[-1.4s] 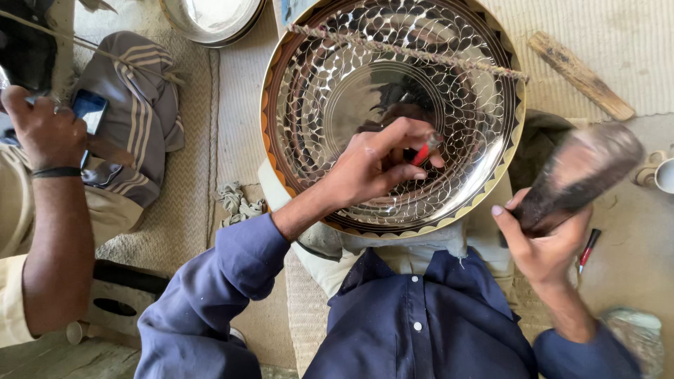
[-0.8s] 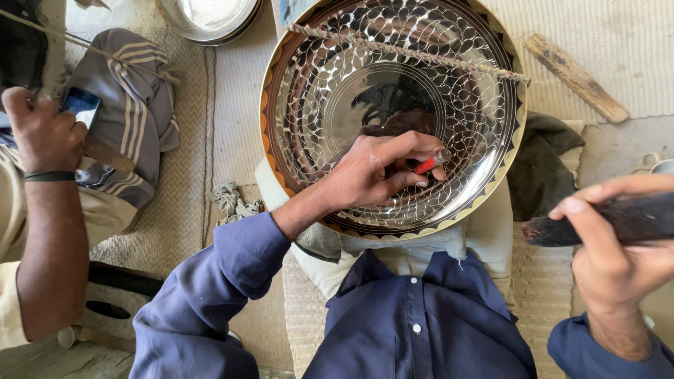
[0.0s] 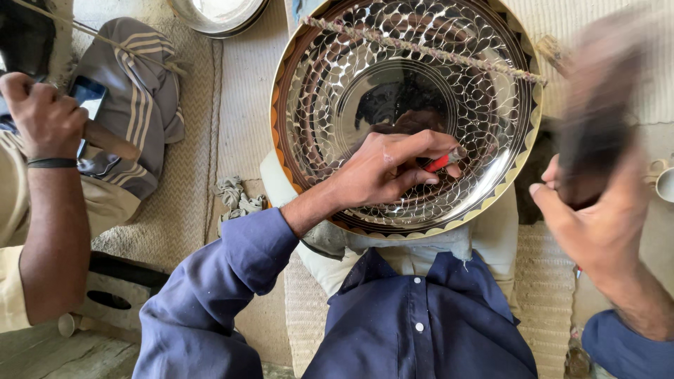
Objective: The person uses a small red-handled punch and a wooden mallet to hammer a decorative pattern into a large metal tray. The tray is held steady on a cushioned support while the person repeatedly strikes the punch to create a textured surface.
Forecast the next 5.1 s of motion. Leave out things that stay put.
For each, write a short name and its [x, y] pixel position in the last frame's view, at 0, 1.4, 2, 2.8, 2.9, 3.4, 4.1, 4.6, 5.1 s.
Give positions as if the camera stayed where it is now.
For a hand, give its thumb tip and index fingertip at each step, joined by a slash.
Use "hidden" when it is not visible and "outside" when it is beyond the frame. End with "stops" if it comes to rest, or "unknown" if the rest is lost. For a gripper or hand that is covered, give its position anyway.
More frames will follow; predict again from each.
small red-handled punch: [441, 162] [436, 166] [437, 169] [426, 180] [426, 178] [427, 178] stops
dark wooden mallet: [600, 121] [516, 168] [527, 172] [565, 200] [578, 196] [640, 164] [514, 170] [505, 187] [502, 182]
left hand: [434, 179]/[455, 146] [432, 179]/[450, 155] [429, 185]/[451, 151] [421, 206]/[435, 158] [420, 205]/[430, 156] [421, 203]/[433, 157] [424, 204]/[434, 159] [426, 203]/[435, 156] [423, 205]/[440, 161]
right hand: [533, 181]/[576, 136] [578, 201]/[556, 145] [587, 214]/[576, 154] [519, 244]/[561, 206] [529, 242]/[582, 195] [560, 218]/[579, 200] [554, 221]/[560, 151] [550, 241]/[532, 174] [552, 233]/[530, 168]

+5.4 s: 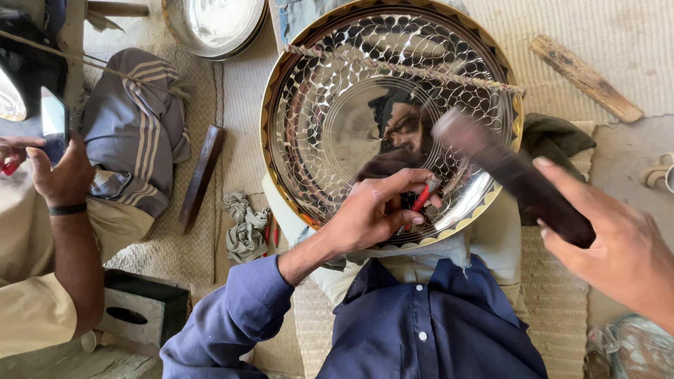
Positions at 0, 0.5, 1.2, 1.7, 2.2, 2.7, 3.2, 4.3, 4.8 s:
dark wooden mallet: [513, 177] [515, 171] [505, 179] [497, 191] [536, 156] [494, 194] [535, 149] [501, 169] [552, 201]
right hand: [548, 238]/[538, 165] [544, 228]/[539, 157] [545, 232]/[534, 165] [550, 231]/[519, 173] [538, 223]/[550, 147] [535, 233]/[531, 168] [532, 214]/[554, 184] [542, 222]/[524, 157] [489, 234]/[513, 220]

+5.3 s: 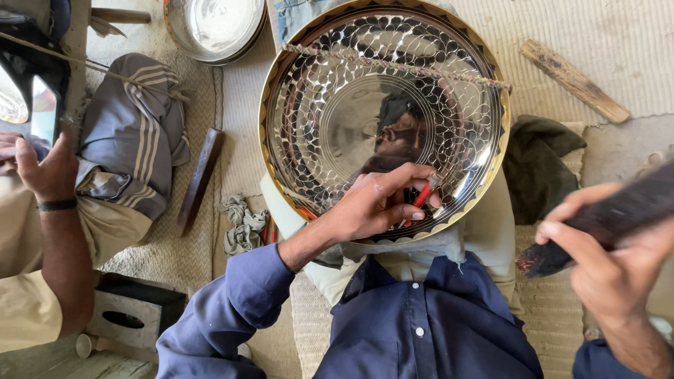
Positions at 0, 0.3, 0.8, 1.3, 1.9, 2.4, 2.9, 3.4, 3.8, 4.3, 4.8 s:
small red-handled punch: [423, 196] [424, 196] [425, 194] [424, 196] [426, 195] [426, 196] [413, 177] [423, 192] [426, 195] stops
dark wooden mallet: [616, 218] [538, 151] [512, 159] [486, 179] [552, 151] [542, 150] [547, 200] [593, 187] [623, 197] [578, 140] [578, 136]
left hand: [421, 214]/[433, 174] [420, 215]/[434, 172] [421, 215]/[435, 173] [420, 214]/[433, 177] [421, 214]/[438, 175] [422, 215]/[437, 176] [417, 200]/[420, 156] [421, 213]/[434, 172] [420, 216]/[436, 175] [419, 213]/[436, 172] [421, 211]/[439, 171]
right hand: [546, 221]/[566, 215] [521, 218]/[558, 141] [530, 215]/[545, 148] [541, 225]/[516, 167] [532, 215]/[569, 132] [522, 218]/[558, 139] [488, 225]/[526, 201] [531, 231]/[577, 201] [537, 215]/[555, 203] [530, 202]/[581, 128] [530, 203]/[573, 136]

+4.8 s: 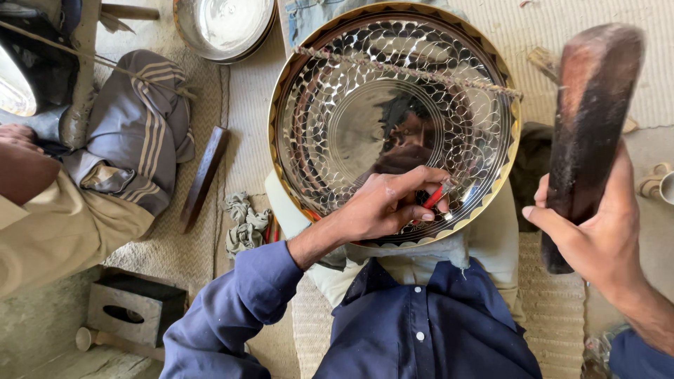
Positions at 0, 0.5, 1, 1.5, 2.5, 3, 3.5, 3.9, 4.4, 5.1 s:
small red-handled punch: [436, 196] [435, 197] [436, 196] [435, 195] [428, 188] stops
dark wooden mallet: [586, 145] [575, 145] [548, 154] [535, 163] [621, 156] [546, 142] [521, 145] [538, 140] [515, 162] [500, 174]
left hand: [428, 215]/[447, 176] [428, 216]/[447, 178] [427, 212]/[447, 175] [429, 213]/[447, 177] [424, 210]/[430, 171] [429, 209]/[436, 169] [425, 207]/[432, 170] [427, 207]/[437, 171] [424, 199]/[431, 164] [427, 201]/[439, 167]
right hand: [536, 210]/[581, 145] [533, 207]/[573, 141] [535, 210]/[560, 145] [543, 203]/[563, 152] [588, 197]/[620, 173] [526, 201]/[559, 138] [530, 192]/[549, 130] [526, 206]/[552, 123] [538, 204]/[549, 144] [580, 209]/[532, 163]

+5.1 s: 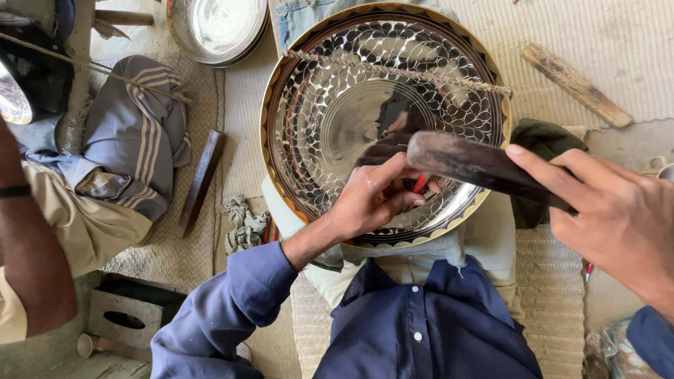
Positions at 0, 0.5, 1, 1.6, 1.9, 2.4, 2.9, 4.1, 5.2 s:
dark wooden mallet: [493, 171] [486, 167] [488, 161] [525, 138] [482, 175] [483, 174] [551, 185] [509, 153] [523, 141]
right hand: [574, 204]/[525, 158] [559, 196]/[510, 150] [536, 199]/[515, 147] [527, 199]/[551, 118] [550, 202]/[505, 156] [546, 213]/[515, 158] [498, 224]/[542, 195] [537, 199]/[542, 131] [529, 203]/[548, 121]

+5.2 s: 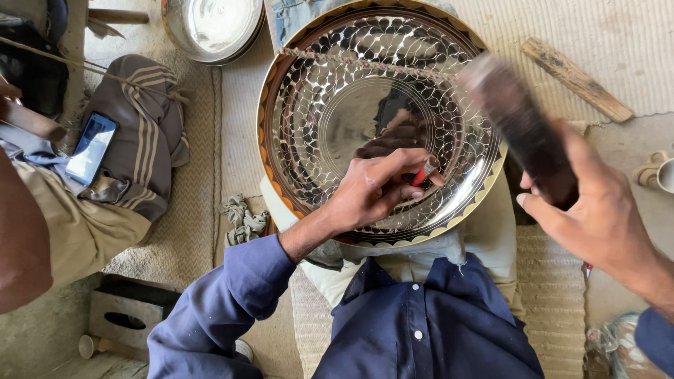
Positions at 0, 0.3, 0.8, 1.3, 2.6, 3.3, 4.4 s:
dark wooden mallet: [521, 135] [505, 136] [477, 162] [480, 159] [492, 157] stops
right hand: [527, 198]/[546, 115] [531, 183]/[540, 121] [550, 188]/[500, 139] [547, 186]/[504, 135] [535, 196]/[520, 137] [548, 194]/[511, 138] [542, 187]/[517, 129]

